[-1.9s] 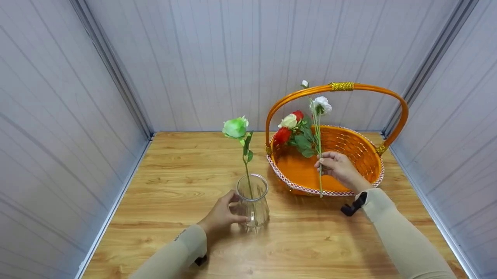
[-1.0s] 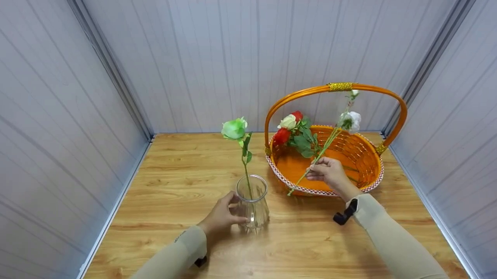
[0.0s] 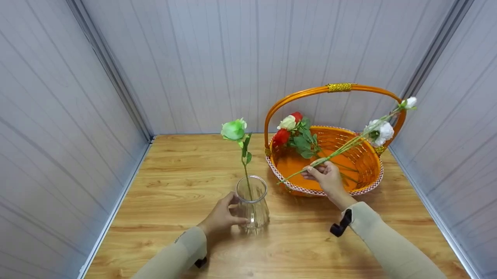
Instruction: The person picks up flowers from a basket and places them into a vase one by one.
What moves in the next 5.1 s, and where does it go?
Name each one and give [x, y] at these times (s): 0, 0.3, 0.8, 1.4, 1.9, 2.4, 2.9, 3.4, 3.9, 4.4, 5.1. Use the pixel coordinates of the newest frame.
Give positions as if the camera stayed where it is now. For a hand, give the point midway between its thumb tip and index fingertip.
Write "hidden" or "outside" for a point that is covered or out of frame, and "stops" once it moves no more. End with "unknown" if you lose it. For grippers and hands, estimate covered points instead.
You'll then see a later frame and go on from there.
white flower with bud on a long stem: [356, 140] [344, 132] [324, 123] [306, 111] [288, 101] [270, 110] [262, 121] [261, 133] [256, 146] [257, 153] [260, 154]
right hand: [305, 166] [302, 167] [298, 168] [286, 160] [273, 151] [262, 156] [257, 161] [255, 170] [253, 172] [254, 172] [271, 170]

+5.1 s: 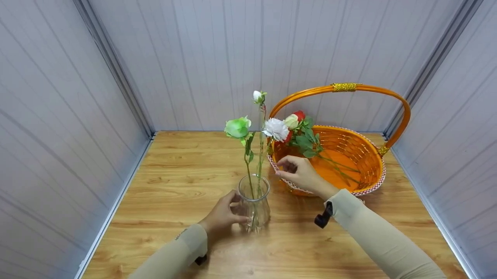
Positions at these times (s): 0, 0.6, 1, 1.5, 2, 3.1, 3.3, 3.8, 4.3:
right hand: [273, 169] [289, 168] [297, 167] [306, 167] [319, 163] [331, 163] stops

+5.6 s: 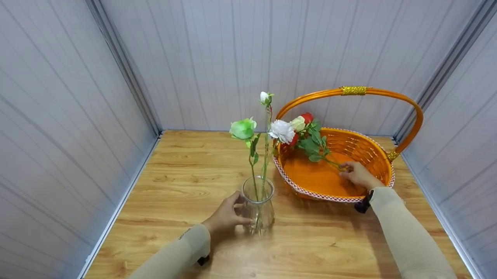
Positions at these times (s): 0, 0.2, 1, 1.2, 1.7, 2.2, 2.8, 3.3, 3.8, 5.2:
red rose with leafy stem: [315, 131] [315, 131] [319, 129] [321, 127] [323, 126] [323, 125] [326, 125] [329, 123] [320, 124] [359, 137]
right hand: [337, 169] [337, 164] [341, 153] [342, 152] [344, 153] [344, 155] [345, 156] [340, 155] [326, 162] [316, 167]

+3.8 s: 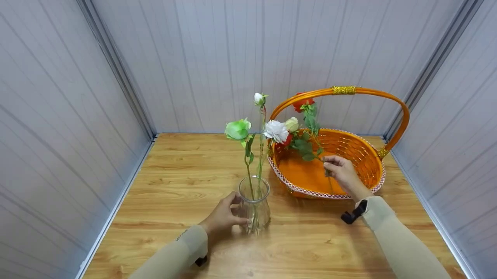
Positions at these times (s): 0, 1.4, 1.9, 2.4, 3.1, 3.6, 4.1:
red rose with leafy stem: [312, 124] [350, 135] [343, 132] [339, 127] [317, 125] [295, 126] [278, 126]
right hand: [320, 160] [310, 166] [302, 167] [296, 165] [280, 165] [269, 173] [262, 174]

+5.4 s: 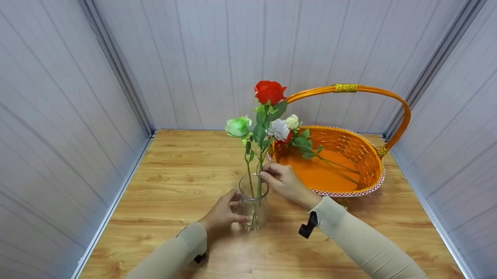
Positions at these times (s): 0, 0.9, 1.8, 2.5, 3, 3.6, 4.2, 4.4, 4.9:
red rose with leafy stem: [262, 132] [260, 153] [254, 159] stops
right hand: [258, 173] [256, 179] [270, 173] [285, 171] [294, 170] [304, 168] [314, 166] [317, 166] [324, 166]

